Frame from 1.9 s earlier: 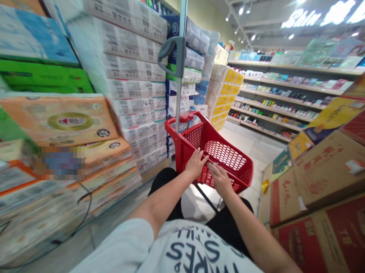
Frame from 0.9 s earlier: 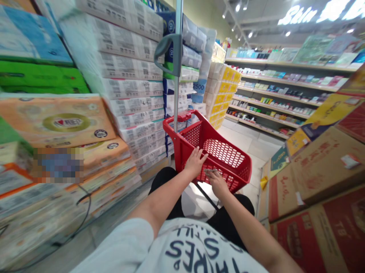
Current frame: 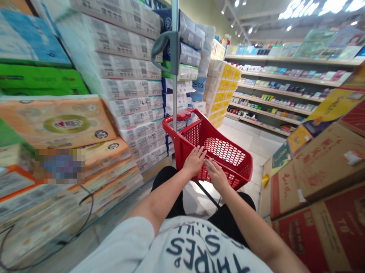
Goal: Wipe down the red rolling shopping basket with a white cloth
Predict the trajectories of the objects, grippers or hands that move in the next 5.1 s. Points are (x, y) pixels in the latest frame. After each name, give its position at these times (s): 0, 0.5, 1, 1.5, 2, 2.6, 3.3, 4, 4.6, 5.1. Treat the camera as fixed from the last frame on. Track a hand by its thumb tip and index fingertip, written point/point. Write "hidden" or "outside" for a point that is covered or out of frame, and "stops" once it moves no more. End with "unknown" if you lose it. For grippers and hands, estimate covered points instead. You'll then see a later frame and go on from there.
small white cloth: (209, 163) (207, 171) (207, 167) (207, 172) (208, 170) (209, 175) (203, 174) (201, 172) (202, 167) (203, 173)
left hand: (204, 160)/(206, 151) (205, 160)/(206, 152) (204, 160)/(206, 152) (204, 160)/(206, 152) (204, 161)/(207, 152) (204, 161)/(207, 153) (196, 158)/(198, 148) (197, 161)/(201, 152) (199, 159)/(202, 150) (198, 158)/(201, 149)
right hand: (210, 173)/(203, 166) (208, 174)/(202, 170) (208, 174)/(202, 170) (208, 177)/(203, 171) (211, 175)/(204, 167) (209, 176)/(203, 171) (205, 176)/(199, 171) (202, 176)/(196, 171) stops

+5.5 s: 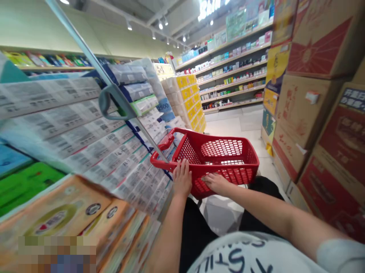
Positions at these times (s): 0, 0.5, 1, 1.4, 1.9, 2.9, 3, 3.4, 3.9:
small white cloth: (206, 179) (199, 175) (200, 180) (198, 180) (205, 181) (198, 170) (201, 164) (200, 161) (204, 156)
left hand: (190, 170)/(188, 159) (186, 172)/(186, 161) (184, 174)/(186, 162) (184, 174)/(186, 162) (191, 171)/(185, 162) (191, 166)/(190, 159) (191, 163)/(190, 159) (192, 159)/(190, 159) (196, 159)/(195, 157)
right hand: (206, 183)/(202, 180) (200, 182)/(198, 181) (201, 185)/(198, 183) (201, 185)/(198, 183) (204, 184)/(199, 182) (206, 175)/(196, 169) (205, 170)/(198, 162) (205, 164)/(197, 157) (209, 161)/(202, 152)

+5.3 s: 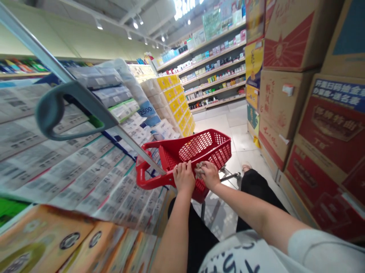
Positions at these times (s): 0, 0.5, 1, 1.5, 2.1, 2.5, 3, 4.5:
small white cloth: (199, 171) (195, 171) (202, 178) (198, 173) (203, 182) (202, 180) (201, 176) (204, 172)
left hand: (191, 170)/(191, 161) (192, 170)/(191, 161) (192, 173)/(191, 162) (193, 172)/(192, 162) (193, 173)/(192, 163) (193, 174)/(192, 163) (194, 174)/(193, 164) (199, 173)/(195, 164)
right hand: (201, 172)/(199, 169) (197, 176)/(194, 176) (200, 175)/(198, 176) (201, 176)/(197, 173) (204, 180)/(199, 178) (204, 180)/(200, 178) (203, 179)/(198, 177) (210, 175)/(204, 172)

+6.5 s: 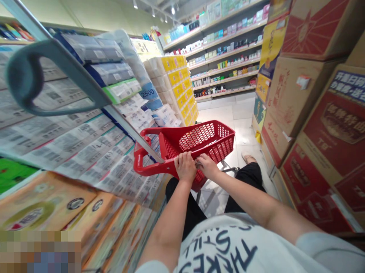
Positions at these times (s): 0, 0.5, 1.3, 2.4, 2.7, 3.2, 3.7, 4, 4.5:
small white cloth: (198, 163) (203, 170) (202, 169) (204, 171) (199, 166) (208, 166) (203, 158) (207, 165) (207, 160)
right hand: (202, 167)/(198, 166) (205, 167)/(200, 166) (205, 168)/(200, 167) (206, 169)/(201, 167) (204, 167)/(199, 166) (210, 164)/(206, 162) (208, 159)/(204, 157) (209, 163)/(205, 161) (210, 161)/(207, 160)

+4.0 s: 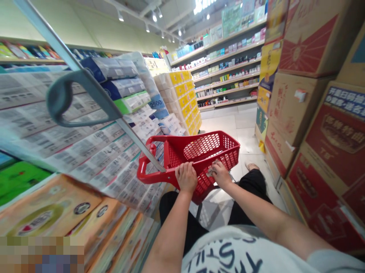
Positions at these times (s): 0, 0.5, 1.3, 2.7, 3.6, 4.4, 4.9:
small white cloth: (211, 171) (211, 167) (216, 162) (199, 188) (203, 173) (206, 170) (211, 165)
right hand: (213, 170)/(209, 168) (214, 167)/(210, 166) (218, 164)/(215, 161) (197, 183)/(196, 183) (207, 173)/(201, 172) (211, 170)/(207, 169) (216, 169)/(213, 168)

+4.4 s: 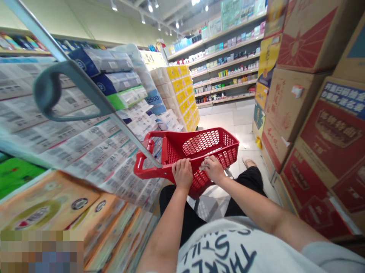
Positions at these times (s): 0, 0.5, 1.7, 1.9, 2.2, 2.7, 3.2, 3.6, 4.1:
small white cloth: (204, 165) (209, 161) (210, 153) (208, 156) (207, 162) (204, 169) (203, 168) (205, 171) (207, 167)
left hand: (189, 164)/(190, 158) (189, 162)/(189, 158) (187, 160)/(187, 160) (183, 159)/(183, 159) (193, 159)/(193, 157) stops
right hand: (208, 165)/(204, 164) (213, 165)/(210, 163) (215, 153)/(212, 152) (211, 156)/(210, 154) (210, 166)/(205, 165) (207, 169)/(202, 167) (206, 170)/(202, 169) (204, 172)/(201, 172) (211, 168)/(207, 167)

